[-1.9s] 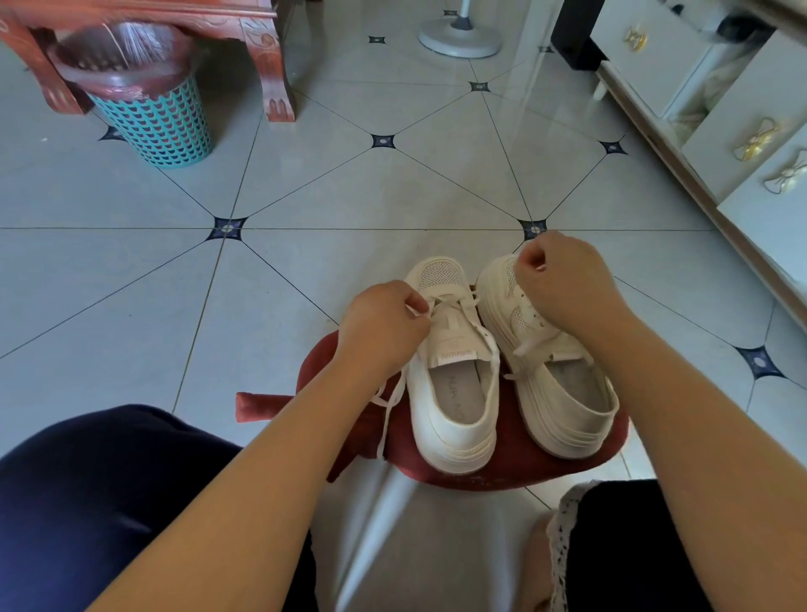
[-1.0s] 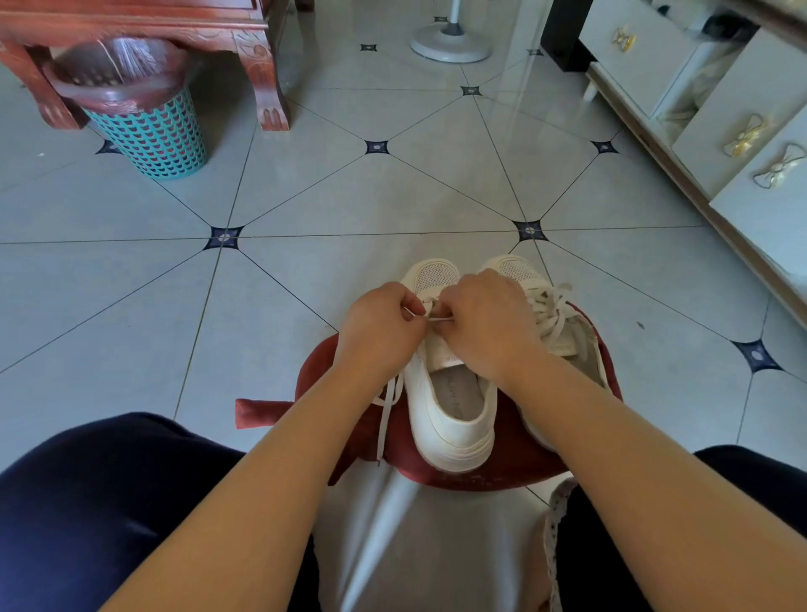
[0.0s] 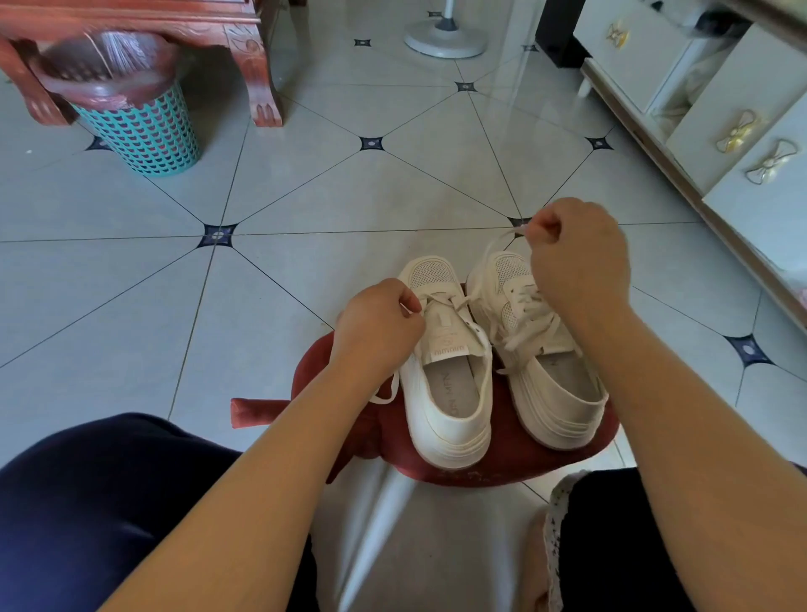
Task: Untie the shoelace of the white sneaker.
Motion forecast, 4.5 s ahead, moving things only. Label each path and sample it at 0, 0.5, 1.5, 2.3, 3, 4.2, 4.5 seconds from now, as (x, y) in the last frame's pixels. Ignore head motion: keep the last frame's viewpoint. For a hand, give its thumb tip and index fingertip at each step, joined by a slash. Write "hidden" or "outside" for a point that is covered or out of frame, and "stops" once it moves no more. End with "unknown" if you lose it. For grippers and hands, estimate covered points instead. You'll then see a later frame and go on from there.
white shoelace: (445, 304) (453, 302) (440, 300) (422, 294) (432, 290) (416, 305) (426, 307)
left hand: (413, 307)/(418, 308) (443, 285)/(441, 284) (400, 265)/(411, 270) (350, 247)/(367, 242) (400, 252)/(415, 257) (397, 292)/(379, 264) (433, 302)/(419, 298)
right hand: (547, 230)/(531, 231) (459, 312)/(467, 322) (478, 300)/(483, 319) (476, 295)/(479, 309) (473, 295)/(477, 309) (462, 296)/(465, 301) (430, 292)/(421, 285)

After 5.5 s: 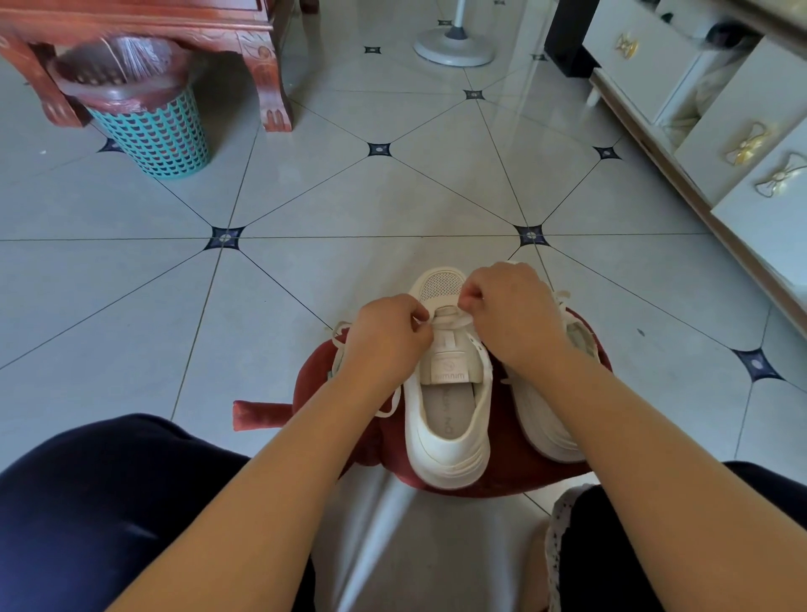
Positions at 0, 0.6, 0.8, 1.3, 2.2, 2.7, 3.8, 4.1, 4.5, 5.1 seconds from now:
white shoelace: (449, 319) (449, 315) (435, 321) (449, 313) (439, 313) (454, 310) (459, 303) (456, 301) (490, 293) (462, 300)
left hand: (427, 313)/(427, 307) (418, 313)/(424, 311) (421, 313)/(427, 311) (419, 312)/(427, 311) (421, 315)/(427, 313) (415, 313)/(425, 312) (419, 314)/(426, 314) (425, 313)/(428, 310) (411, 316)/(413, 316) (461, 316)/(444, 299)
right hand: (462, 290)/(458, 296) (520, 274)/(510, 273) (433, 308)/(434, 297) (480, 275)/(474, 265) (428, 314)/(439, 304) (538, 232)/(542, 249) (514, 263)/(534, 277) (464, 295)/(486, 309) (567, 260)/(563, 255) (464, 299)/(481, 304)

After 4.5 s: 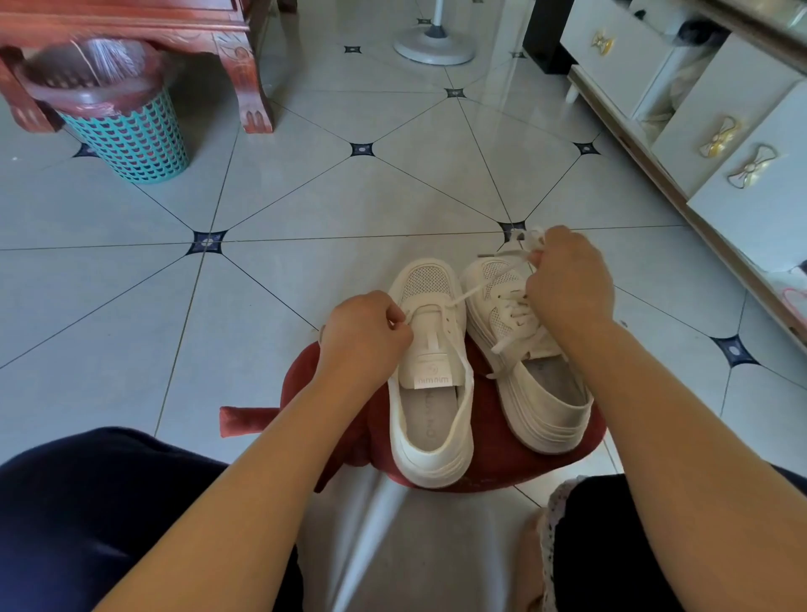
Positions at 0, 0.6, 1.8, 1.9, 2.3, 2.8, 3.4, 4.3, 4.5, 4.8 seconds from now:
white shoelace: (473, 290) (446, 298) (447, 294) (446, 294) (450, 298) (441, 304) (445, 300) (480, 283) (514, 271) (460, 310)
left hand: (395, 315)/(397, 316) (445, 315)/(427, 298) (438, 317)/(440, 323) (436, 318)/(439, 321) (437, 319)/(441, 322) (437, 318)/(437, 323) stops
right hand: (546, 256)/(542, 251) (447, 297)/(465, 302) (434, 304)/(455, 295) (438, 303)/(460, 300) (458, 291)/(471, 288) (447, 297)/(460, 300) (427, 302)/(459, 309) (483, 265)/(491, 265) (521, 237)/(529, 243) (437, 313)/(456, 307)

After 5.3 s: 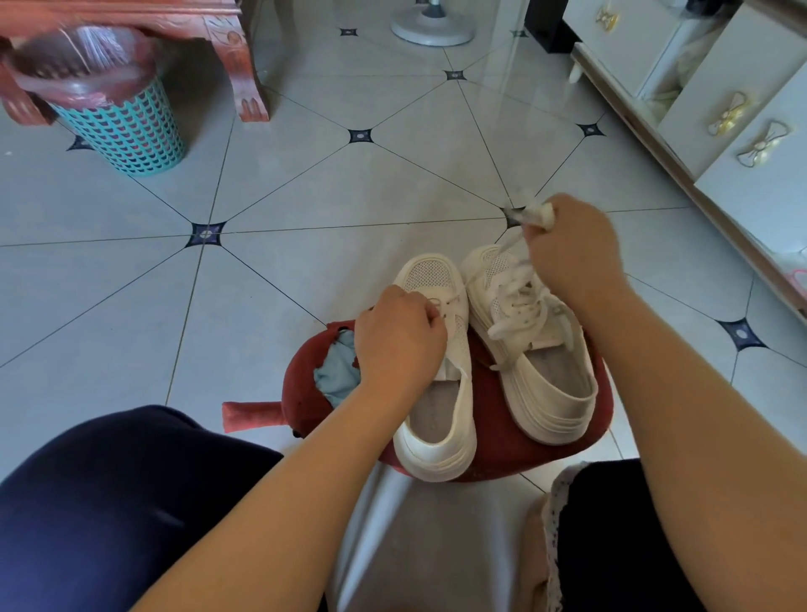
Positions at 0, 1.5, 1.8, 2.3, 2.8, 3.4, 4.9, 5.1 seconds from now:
white shoelace: (525, 246) (471, 272) (458, 334) (531, 295) stops
white shoelace: (517, 308) (517, 308) (517, 308) (580, 317) (569, 275) (602, 239) (593, 264) (592, 254)
left hand: (434, 299)/(430, 310) (416, 293)/(422, 288) (363, 301)/(372, 267) (488, 297)/(501, 293) (540, 306)/(535, 303) (538, 280)/(543, 280) (540, 311)/(534, 279) (540, 296)/(525, 260)
right hand: (531, 219)/(539, 228) (439, 271)/(463, 277) (448, 313)/(443, 268) (580, 315)/(577, 302) (556, 322)/(545, 283) (576, 253)/(576, 248) (597, 254)/(584, 242) (565, 278)/(552, 258)

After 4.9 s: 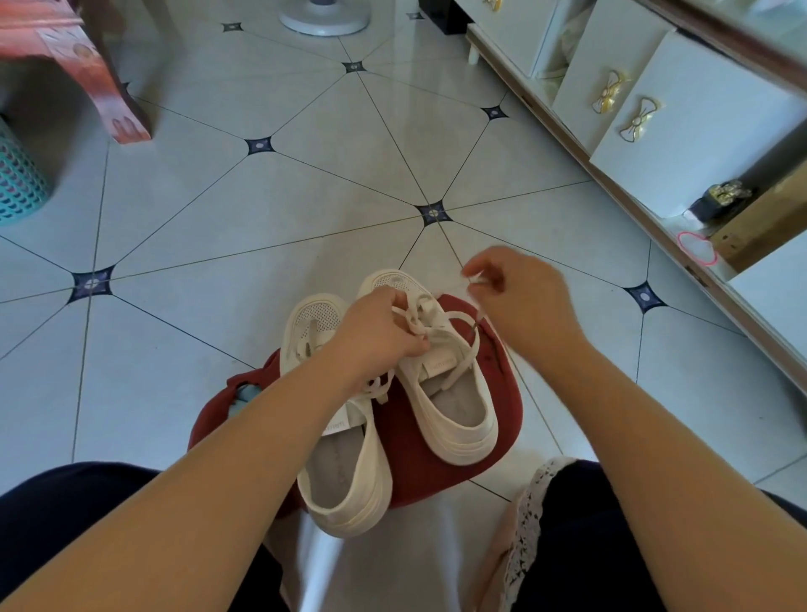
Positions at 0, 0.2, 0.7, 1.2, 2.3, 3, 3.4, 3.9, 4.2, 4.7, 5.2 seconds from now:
white shoelace: (441, 323) (438, 315) (439, 318) (440, 312) (459, 320) (439, 332) (442, 327) (423, 321) (443, 326) (454, 324) (419, 334)
left hand: (430, 345)/(421, 312) (428, 329)/(407, 296) (428, 336)/(435, 327) (437, 293)/(422, 323) (352, 304)/(354, 299) (430, 320)/(435, 333) (451, 327)/(434, 304) (410, 311)/(404, 287) (433, 306)/(431, 309) (452, 319)/(446, 308) (390, 300)/(372, 271)
right hand: (475, 280)/(462, 268) (449, 309)/(435, 288) (442, 313)/(429, 313) (462, 292)/(446, 287) (531, 216)/(523, 185) (444, 334)/(449, 320) (452, 331)/(454, 325) (458, 332)/(459, 329) (455, 330)/(462, 332) stops

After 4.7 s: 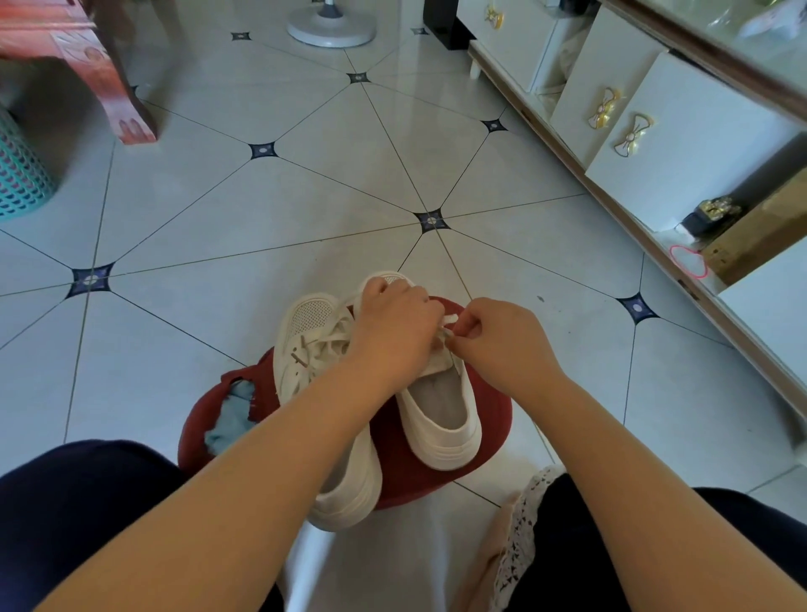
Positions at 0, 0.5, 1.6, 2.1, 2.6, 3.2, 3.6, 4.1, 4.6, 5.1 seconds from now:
white shoelace: (445, 323) (411, 332) (419, 334) (421, 321) (440, 323) (441, 320) (406, 326) (439, 321) (470, 327) (436, 326)
left hand: (444, 319)/(438, 308) (384, 299)/(367, 270) (439, 347)/(413, 317) (405, 340)/(404, 335) (399, 332)/(403, 329) (400, 333)/(402, 333) (403, 339)/(408, 336) (399, 338)/(401, 337) (387, 342)/(391, 342) (426, 314)/(427, 311)
right hand: (446, 332)/(453, 335) (451, 334)/(455, 334) (421, 337)/(413, 323) (462, 298)/(453, 297) (507, 296)/(499, 298) (501, 290)/(492, 291) (410, 345)/(418, 338) (481, 285)/(474, 267) (572, 230)/(565, 233) (425, 333)/(436, 315)

